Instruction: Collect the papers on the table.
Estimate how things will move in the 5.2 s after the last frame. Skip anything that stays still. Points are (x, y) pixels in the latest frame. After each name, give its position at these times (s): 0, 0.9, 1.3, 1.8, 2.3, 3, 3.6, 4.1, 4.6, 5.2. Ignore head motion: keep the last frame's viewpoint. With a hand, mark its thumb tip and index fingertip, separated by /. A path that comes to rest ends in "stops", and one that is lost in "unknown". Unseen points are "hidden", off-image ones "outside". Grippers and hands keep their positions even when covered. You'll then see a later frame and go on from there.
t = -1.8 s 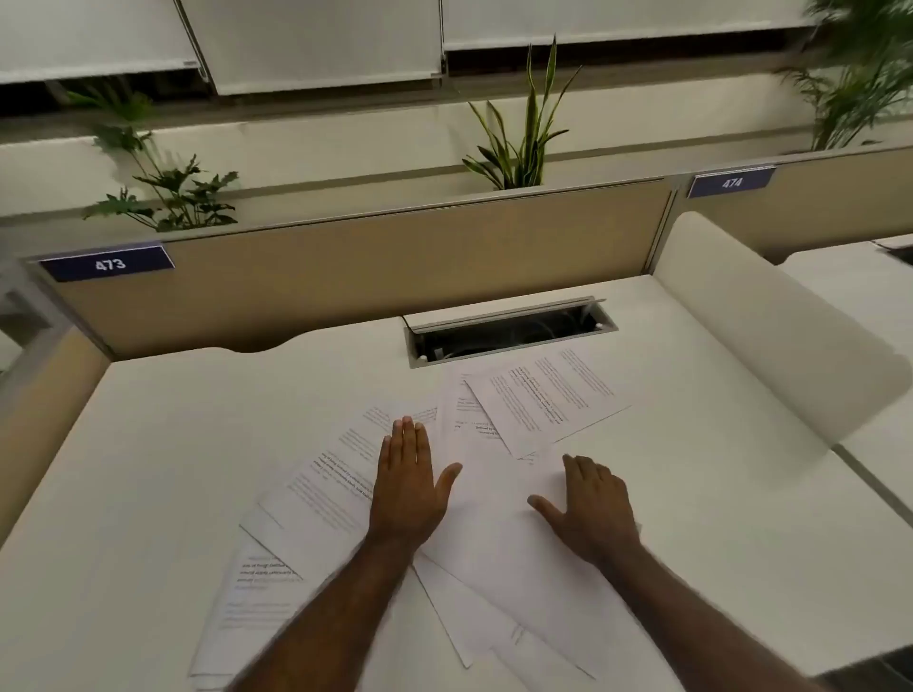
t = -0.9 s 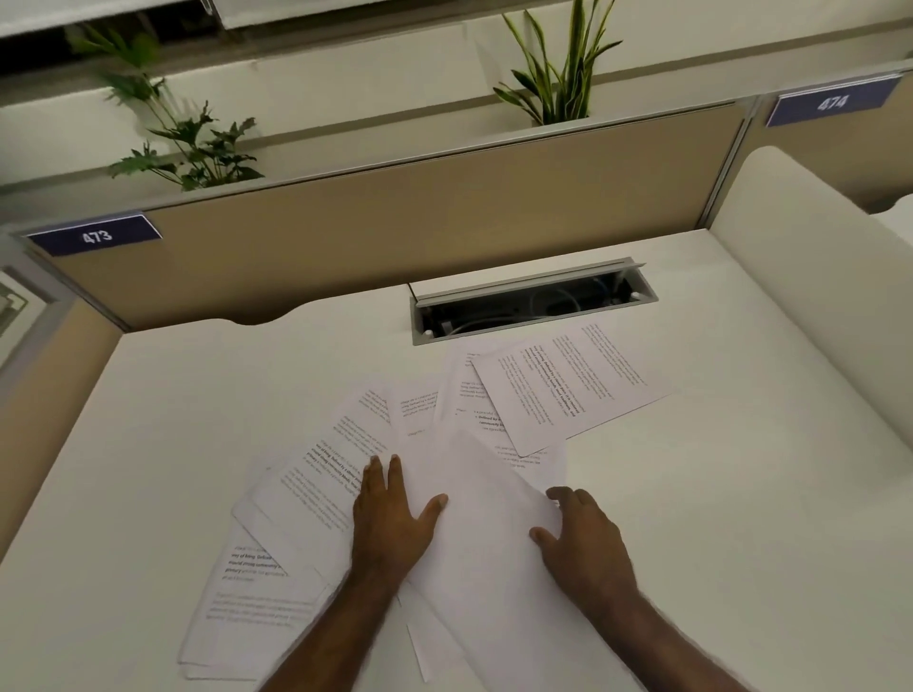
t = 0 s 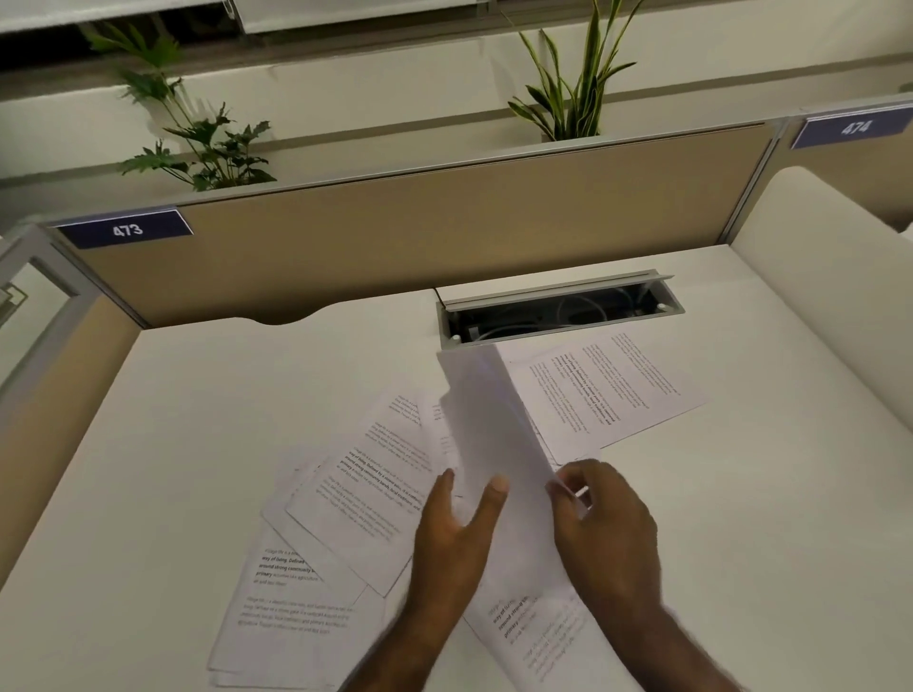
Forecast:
white printed sheets: (499, 457) (408, 526) (408, 528) (407, 527) (405, 528) (408, 533) (410, 537) (395, 545) (401, 545) (407, 542)
white printed sheet: (599, 385) (599, 385) (598, 384) (587, 403) (569, 431) (575, 418) (596, 425) (504, 490) (512, 487) (519, 460)
white printed sheets: (518, 431) (518, 431) (518, 431) (518, 431) (518, 431) (518, 431) (518, 431) (553, 426) (549, 410) hidden
left hand: (506, 476)/(452, 455) (386, 532)/(376, 510) (366, 519)/(368, 522) stops
right hand: (544, 486)/(555, 487) (536, 448)/(585, 423) (545, 465)/(577, 434) (555, 471)/(587, 425) (593, 445)/(628, 431) (607, 442)/(624, 428) (636, 423)/(640, 415) (549, 487)/(614, 462) (563, 478)/(585, 452) (590, 437)/(578, 433)

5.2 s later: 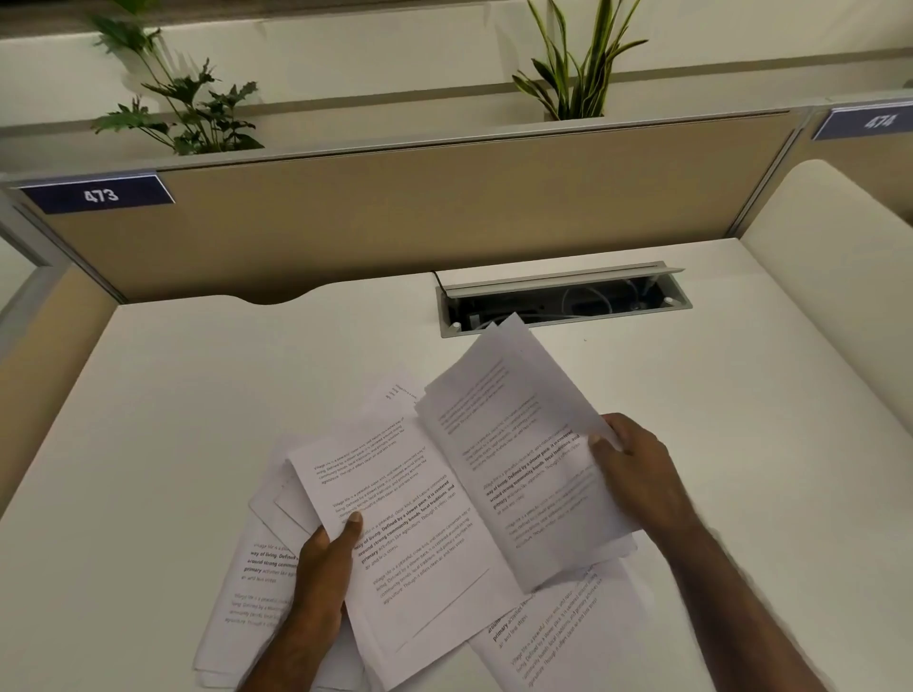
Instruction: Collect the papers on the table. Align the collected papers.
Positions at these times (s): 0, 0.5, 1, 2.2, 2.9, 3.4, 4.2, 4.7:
white printed sheets: (404, 539) (328, 478) (427, 381) hidden hidden hidden hidden hidden
white printed sheet: (521, 457) (448, 530) (488, 496) (378, 570) (383, 570) (376, 578) hidden hidden
white printed sheets: hidden (545, 442) hidden (521, 475) (512, 443) (504, 480) (493, 504) (499, 486)
left hand: (357, 519)/(362, 512) (372, 512)/(374, 500) (438, 522)/(433, 486) (345, 588)/(334, 567) (345, 587)/(341, 566) (358, 543)/(367, 536) (432, 553)/(414, 503) (454, 519)/(428, 477)
right hand: (600, 438)/(587, 434) (524, 500)/(512, 494) (531, 508)/(535, 455) (528, 494)/(589, 460) (562, 439)/(564, 433) (554, 474)/(551, 457) (567, 491)/(569, 444) (545, 501)/(536, 485)

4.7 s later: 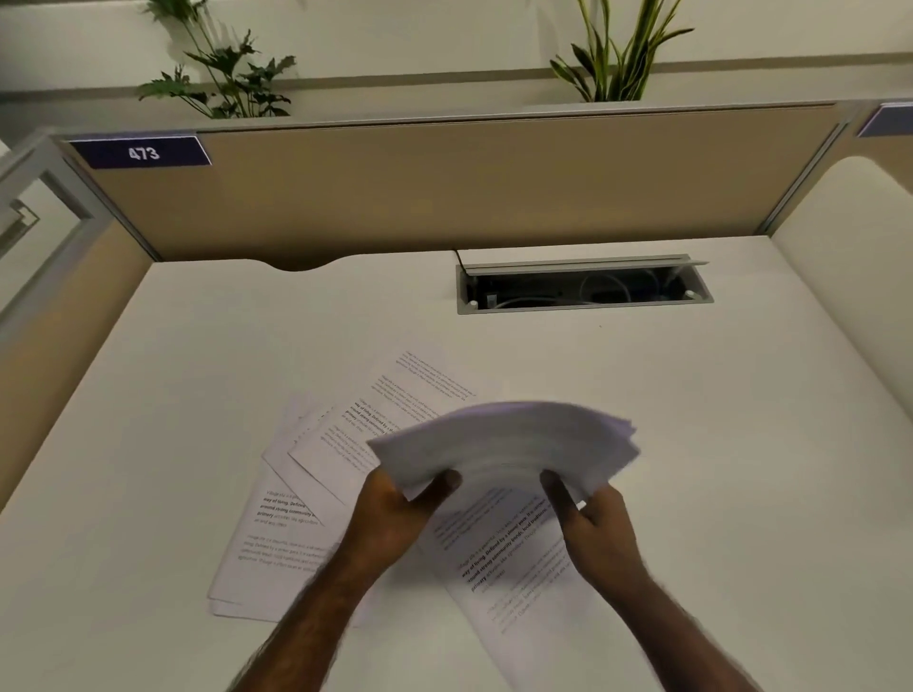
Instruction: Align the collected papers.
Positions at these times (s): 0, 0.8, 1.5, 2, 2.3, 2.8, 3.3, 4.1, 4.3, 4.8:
white printed sheets: (502, 449) (544, 479) (538, 485) hidden hidden hidden hidden hidden hidden hidden
white printed sheets: (374, 421) (383, 433) (402, 414) (522, 522) (581, 512) (627, 543) (618, 561) (564, 515) (527, 536) (512, 510)
white printed sheet: (511, 564) (511, 564) (511, 564) (511, 564) (511, 564) (558, 584) (586, 551) hidden hidden hidden
white printed sheets: (274, 535) (274, 535) (274, 535) (274, 535) (274, 535) (274, 535) (274, 535) (274, 535) (274, 535) (333, 518)
left hand: (456, 475)/(435, 435) (354, 422)/(318, 402) (361, 410)/(360, 390) (484, 525)/(477, 507) (445, 533)/(406, 540) (488, 545)/(460, 558) (535, 522)/(524, 511) (507, 492)/(496, 461) (476, 477)/(474, 463) (309, 496)/(249, 500)
right hand: (546, 470)/(538, 452) (589, 498)/(586, 481) (582, 499)/(577, 482) (566, 529)/(562, 503) (640, 531)/(631, 500) (683, 564)/(670, 533) (664, 566)/(651, 534) (616, 515)/(607, 476) (571, 537)/(561, 507) (558, 523)/(553, 493)

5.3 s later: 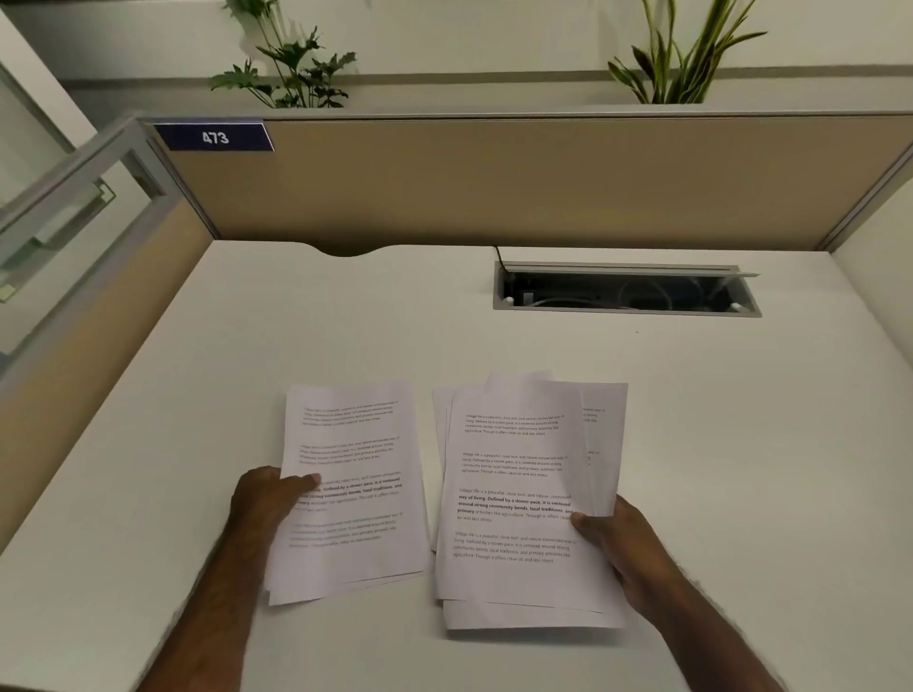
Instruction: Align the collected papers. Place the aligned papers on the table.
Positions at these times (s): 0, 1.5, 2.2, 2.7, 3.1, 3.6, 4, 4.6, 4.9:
white printed sheets: (349, 488) (483, 432) (519, 396) (528, 376) (534, 387) (495, 377) (499, 380) (539, 397) (540, 400)
left hand: (323, 484)/(303, 492) (448, 435)/(438, 411) (480, 399)/(464, 355) (501, 406)/(478, 364) (498, 422)/(485, 379) (479, 418)/(473, 393) (493, 433)/(475, 390) (454, 396)/(449, 377) (471, 434)/(479, 402)
right hand: (572, 516)/(570, 490) (546, 454)/(548, 422) (572, 426)/(601, 386) (565, 421)/(582, 390) (558, 440)/(560, 418) (574, 437)/(584, 427) (562, 447)/(565, 425) (636, 443)/(638, 410) (611, 459)/(610, 430)

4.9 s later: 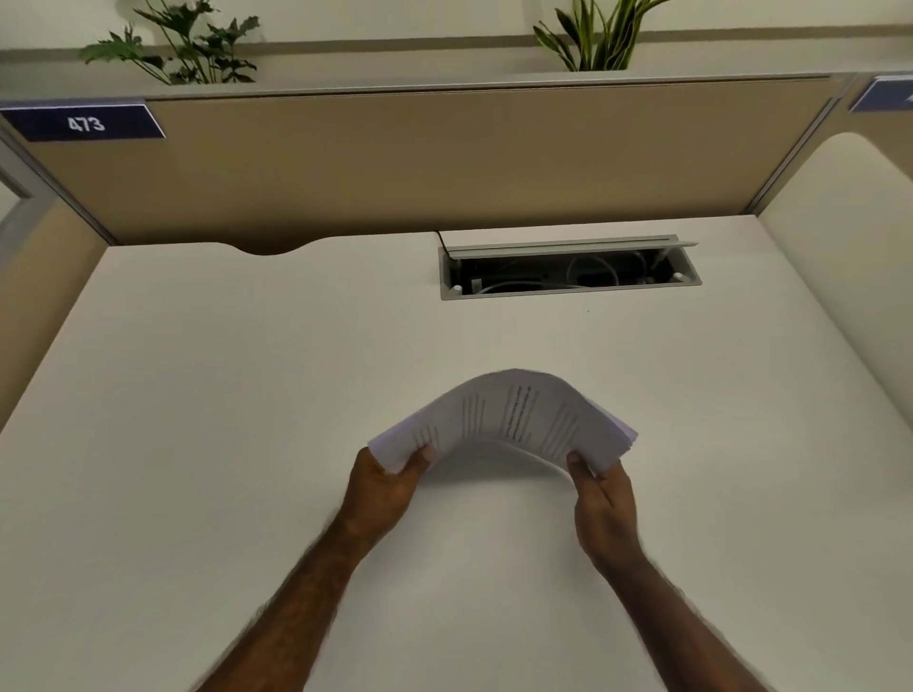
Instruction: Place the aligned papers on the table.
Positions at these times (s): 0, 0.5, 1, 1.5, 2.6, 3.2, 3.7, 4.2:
white printed sheets: (502, 411) (498, 406) (491, 394) (538, 347) (496, 393) (460, 384) (489, 401) (500, 396)
left hand: (432, 446)/(436, 413) (421, 434)/(414, 420) (444, 452)/(424, 410) (421, 403)/(411, 368) (452, 435)/(450, 417) (461, 440)/(441, 398) (392, 386)/(383, 366) (416, 434)/(408, 415)
right hand: (577, 452)/(573, 421) (572, 443)/(573, 422) (530, 437)/(527, 410) (566, 406)/(559, 385) (542, 439)/(539, 424) (526, 450)/(532, 421) (590, 422)/(586, 400) (585, 446)/(586, 417)

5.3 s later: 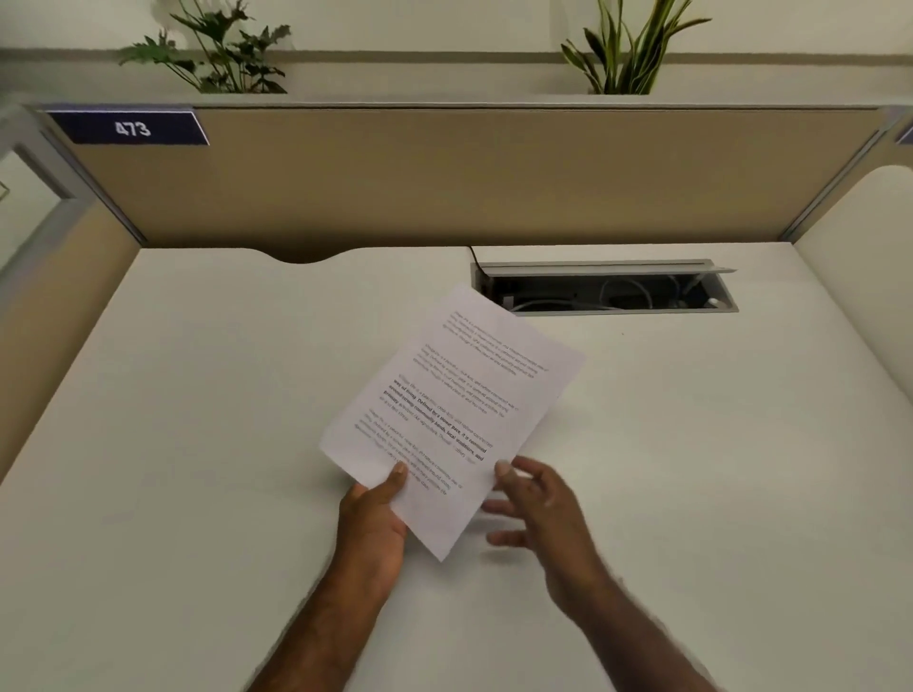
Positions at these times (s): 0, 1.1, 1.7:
white printed sheets: (451, 417) (395, 318) (397, 306)
left hand: (408, 471)/(397, 445) (335, 373)/(332, 352) (337, 362)/(336, 346)
right hand: (501, 465)/(508, 461) (446, 348)/(440, 347) (442, 330)/(444, 334)

